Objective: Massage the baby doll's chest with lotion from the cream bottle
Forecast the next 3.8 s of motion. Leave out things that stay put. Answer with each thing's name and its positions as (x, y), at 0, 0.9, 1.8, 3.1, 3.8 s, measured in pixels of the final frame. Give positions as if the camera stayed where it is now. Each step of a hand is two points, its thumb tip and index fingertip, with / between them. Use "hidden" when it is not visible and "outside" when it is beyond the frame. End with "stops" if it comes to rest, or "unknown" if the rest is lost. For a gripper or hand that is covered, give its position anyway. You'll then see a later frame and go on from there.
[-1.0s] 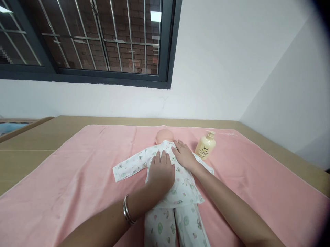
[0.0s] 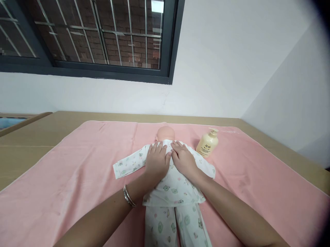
left hand: (169, 153)/(167, 146) (167, 154)/(169, 147) (167, 149)/(167, 143) (162, 151)/(161, 141) (161, 150)/(162, 143)
right hand: (174, 150)/(171, 143) (172, 150)/(169, 142) (172, 148)/(171, 140) (172, 151)/(171, 137) (170, 157)/(166, 147)

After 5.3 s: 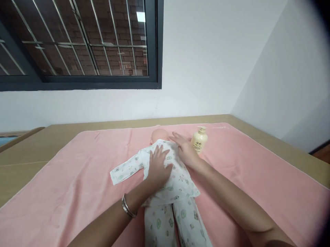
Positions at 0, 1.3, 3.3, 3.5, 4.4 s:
left hand: (171, 163)/(170, 151) (180, 135)/(192, 138) (175, 190)/(177, 172) unknown
right hand: (180, 146)/(169, 136) (201, 132)/(197, 126) (161, 244)/(148, 221) (165, 175)/(158, 156) (161, 163)/(155, 152)

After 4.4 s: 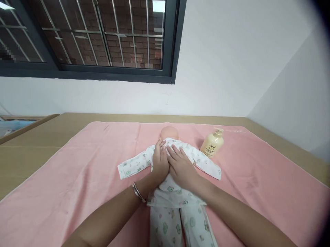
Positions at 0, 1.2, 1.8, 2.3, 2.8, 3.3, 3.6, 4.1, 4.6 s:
left hand: (164, 147)/(164, 140) (169, 153)/(174, 147) (168, 149)/(167, 142) (169, 149)/(167, 142) (167, 148)/(167, 142) (168, 149)/(167, 142) stops
right hand: (170, 163)/(164, 151) (176, 149)/(175, 141) (174, 154)/(171, 146) (175, 154)/(174, 144) (175, 152)/(173, 143) stops

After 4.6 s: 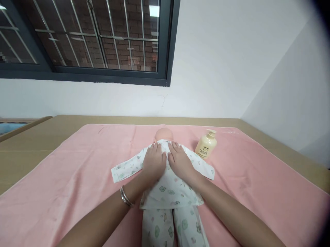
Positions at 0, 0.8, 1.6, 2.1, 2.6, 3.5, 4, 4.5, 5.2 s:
left hand: (163, 153)/(162, 145) (162, 151)/(161, 144) (161, 149)/(160, 142) (170, 162)/(168, 151) (162, 149)/(161, 143) stops
right hand: (170, 153)/(169, 144) (171, 150)/(170, 142) (166, 160)/(163, 151) (171, 148)/(171, 140) (167, 158)/(164, 150) (170, 153)/(170, 144) (176, 150)/(174, 136) (169, 155)/(166, 143) (166, 158)/(164, 148)

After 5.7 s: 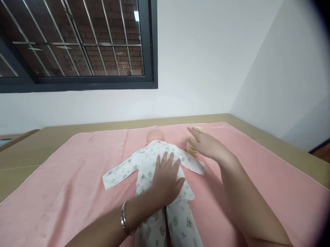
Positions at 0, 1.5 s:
left hand: (181, 174)/(179, 158) (161, 144)/(173, 147)
right hand: (189, 137)/(189, 128) (196, 132)/(191, 128)

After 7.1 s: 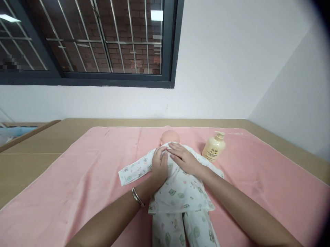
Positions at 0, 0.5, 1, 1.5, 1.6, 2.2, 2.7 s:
left hand: (166, 153)/(169, 149) (167, 153)/(169, 148) (168, 154)/(170, 149) (169, 155)/(171, 149) (169, 155)/(171, 148) (170, 157)/(168, 147) (174, 160)/(176, 151)
right hand: (172, 156)/(166, 149) (173, 159)/(169, 149) (175, 157)/(171, 148) (178, 154)/(176, 145) (180, 152)/(180, 145) (179, 156)/(181, 148) (179, 153)/(180, 144)

